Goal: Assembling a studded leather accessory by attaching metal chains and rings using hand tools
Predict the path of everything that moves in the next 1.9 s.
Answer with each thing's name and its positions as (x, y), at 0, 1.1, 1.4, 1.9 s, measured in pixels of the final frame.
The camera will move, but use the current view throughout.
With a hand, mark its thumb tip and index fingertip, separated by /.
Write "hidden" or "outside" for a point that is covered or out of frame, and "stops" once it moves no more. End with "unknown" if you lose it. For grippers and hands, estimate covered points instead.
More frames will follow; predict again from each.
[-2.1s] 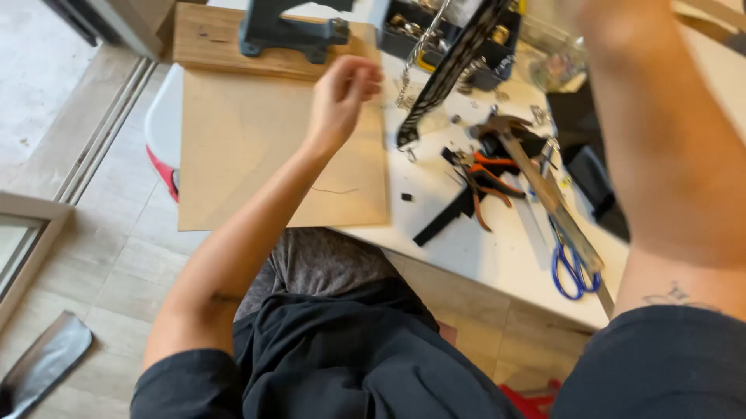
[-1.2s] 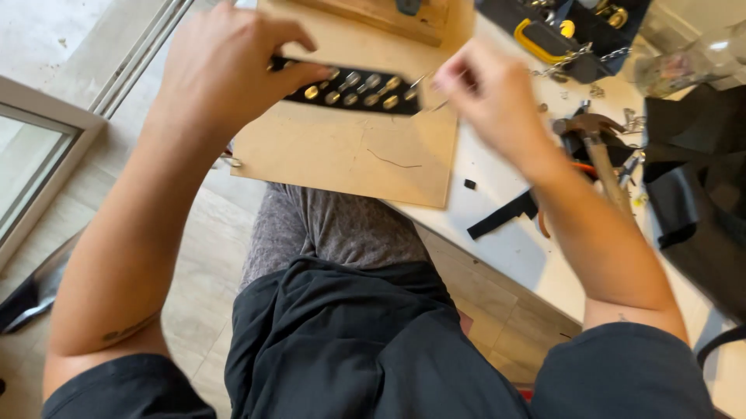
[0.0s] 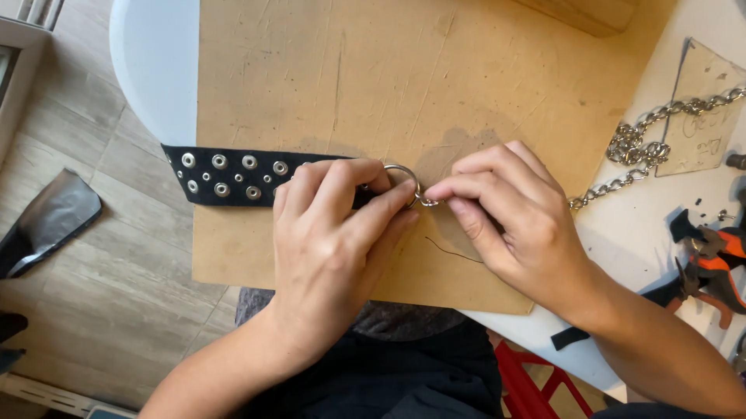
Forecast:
black studded leather strap with metal ring: (259, 177) (250, 181) (243, 192) (245, 192)
silver metal chain: (629, 149) (610, 158) (605, 159) (605, 162)
left hand: (415, 203)/(410, 186) (406, 209)/(396, 202) (389, 192)/(404, 200) (390, 190)/(397, 205)
right hand: (450, 199)/(435, 191) (423, 201)/(430, 198) (429, 213)/(431, 207) (422, 203)/(420, 196)

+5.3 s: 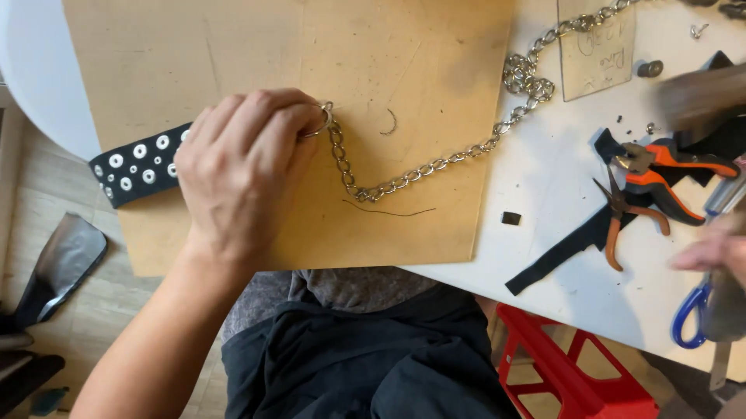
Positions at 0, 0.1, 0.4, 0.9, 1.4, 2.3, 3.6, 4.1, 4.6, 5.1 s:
black studded leather strap with metal ring: (157, 163) (158, 162) (160, 160) (161, 153) (182, 146) (183, 148) outside hidden hidden (215, 280)
silver metal chain: (495, 137) (495, 137) (495, 137) (495, 137) (495, 137) (495, 137) outside hidden outside (455, 308)
claw hammer with wooden handle: (720, 128) (688, 164) (453, 103) (428, 85) (425, 87) (431, 89) hidden hidden hidden (316, 115)
left hand: (314, 100)/(310, 117) (316, 101)/(311, 115) (305, 102)/(310, 113) (291, 94)/(305, 119) (307, 88)/(309, 118) (314, 94)/(313, 105) outside unknown
right hand: (709, 250)/(665, 233) (677, 245)/(646, 221) (507, 174)/(526, 125) (496, 139)/(479, 65) (500, 142)/(478, 67) (490, 160)/(490, 96) unknown

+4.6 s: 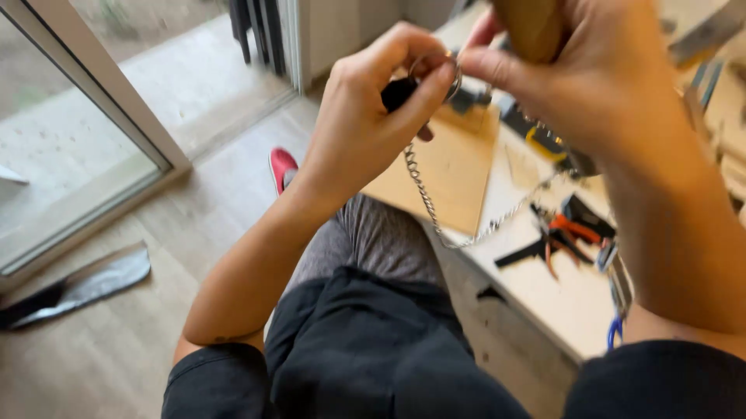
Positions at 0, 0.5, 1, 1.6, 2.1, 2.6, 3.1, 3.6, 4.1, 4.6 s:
black studded leather strap with metal ring: (399, 95) (355, 192) (407, 171) (409, 171) (407, 172) (404, 172) (405, 171) (405, 169) (402, 161) (400, 158)
silver metal chain: (460, 244) (467, 234) (476, 206) (471, 202) (473, 203) (473, 205) (472, 205) (470, 205) (469, 193) (464, 189)
claw hammer with wooden handle: (530, 26) (434, 130) (481, 165) (471, 176) (472, 176) (473, 172) (474, 178) (472, 179) (477, 177) (475, 186)
left hand: (449, 74)/(448, 73) (428, 174)/(421, 177) (420, 165)/(416, 166) (420, 163)/(412, 169) (419, 162)/(412, 167) (417, 163)/(412, 168) (416, 164)/(412, 167) (417, 162)/(412, 167) (416, 158)/(410, 149) (416, 154)/(417, 157)
right hand: (460, 55)/(482, 57) (433, 171)/(443, 158) (494, 191)/(504, 186) (489, 199)/(492, 185) (487, 197)/(497, 187) (486, 195)/(493, 185) (483, 201)/(494, 192) (478, 201)/(490, 196) (494, 200)/(505, 192) (488, 208)/(502, 198)

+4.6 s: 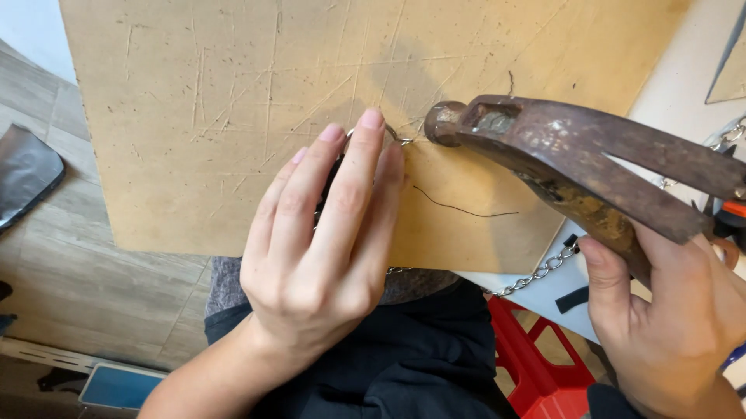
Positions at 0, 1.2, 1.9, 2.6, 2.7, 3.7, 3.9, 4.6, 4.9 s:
black studded leather strap with metal ring: (331, 177) (370, 152) (367, 171) (371, 173) (373, 171) (286, 305) (289, 311) (337, 323) (329, 273)
silver metal chain: (536, 274) (517, 285) (490, 286) (524, 271) (527, 273) (488, 349) (470, 345) (410, 367) (418, 334)
claw hammer with wooden handle: (571, 192) (561, 211) (564, 204) (537, 192) (541, 193) (581, 142) stops
left hand: (387, 147)/(391, 150) (388, 185)/(386, 190) (355, 177)/(370, 188) (332, 150)/(354, 180) (340, 146)/(356, 174) (375, 398)/(387, 377) outside/(396, 371) (337, 323)/(350, 299) (349, 254)/(374, 248)
right hand: (588, 248)/(640, 204) (583, 258)/(610, 231) (599, 257)/(617, 211) (566, 249)/(590, 196) (568, 249)/(590, 196) (528, 290)/(538, 253) (414, 330)/(422, 302) (418, 282)/(435, 295) (416, 228)/(423, 234)

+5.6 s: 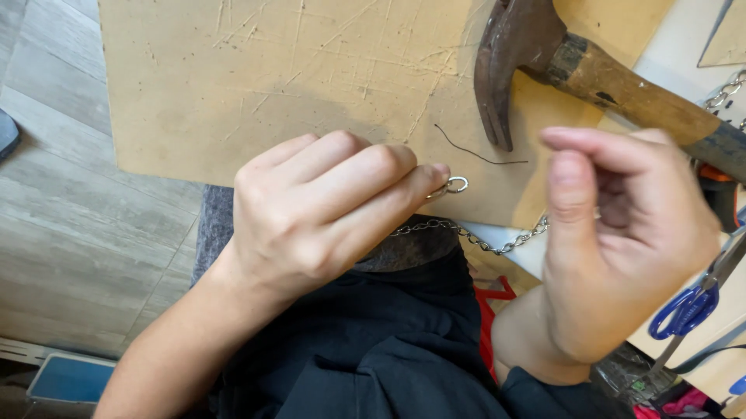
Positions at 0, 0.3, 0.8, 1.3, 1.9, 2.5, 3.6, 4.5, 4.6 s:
black studded leather strap with metal ring: (434, 193) (416, 209) (384, 227) (417, 181) (447, 249) (431, 160) stops
silver metal chain: (508, 247) (518, 245) (655, 152) (471, 233) (642, 161) (551, 234) (540, 252) stops
claw hammer with wooden handle: (612, 88) (612, 88) (612, 88) (612, 88) (612, 88) (599, 93) (550, 181) (583, 164) (557, 173)
left hand: (437, 161)/(421, 170) (432, 203)/(433, 191) (428, 227)/(439, 219) (443, 181)/(442, 176) (435, 242)/(459, 224) (416, 120)/(408, 155) (387, 122)/(398, 161) (385, 123)/(391, 169) (395, 121)/(388, 158)
right hand: (569, 144)/(560, 130) (576, 168)/(588, 146) (455, 239)/(465, 221) (479, 177)/(481, 179) (482, 235)/(487, 215) (580, 141)/(650, 72) (599, 214)/(613, 164) (608, 228)/(626, 187) (610, 225)/(626, 203)

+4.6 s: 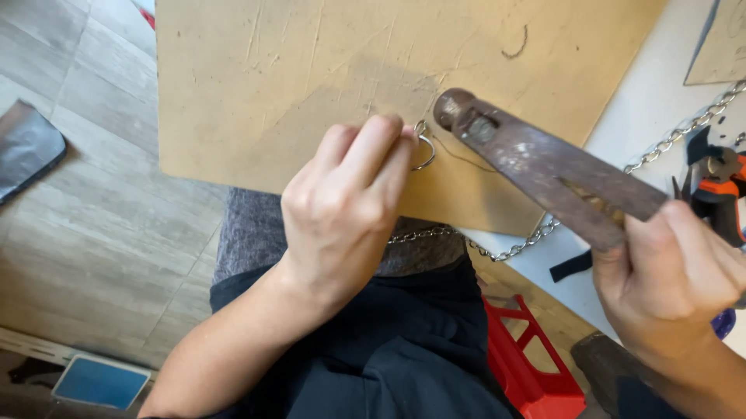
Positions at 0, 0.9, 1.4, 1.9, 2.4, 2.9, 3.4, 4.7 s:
black studded leather strap with metal ring: (427, 154) (428, 150) (427, 152) (424, 150) (435, 210) (364, 252) (387, 259) (332, 228)
silver metal chain: (527, 242) (525, 243) (522, 247) (520, 245) (546, 235) (559, 253) (685, 174) (670, 172)
claw hammer with wooden handle: (554, 175) (525, 187) (526, 182) (537, 183) (667, 61) (646, 2) (701, 50) (701, 50)
left hand: (397, 123)/(391, 157) (394, 125)/(396, 152) (396, 124)/(396, 156) (391, 124)/(395, 154) (417, 193)/(418, 181) (434, 265)/(421, 252) (443, 279)/(441, 265) (440, 308)/(459, 282)
right hand: (607, 225)/(624, 205) (603, 224)/(597, 189) (623, 228)/(606, 201) (595, 221)/(613, 210) (695, 143)/(668, 146) (671, 35)/outside (484, 283)/(478, 256) (486, 307)/(511, 258)

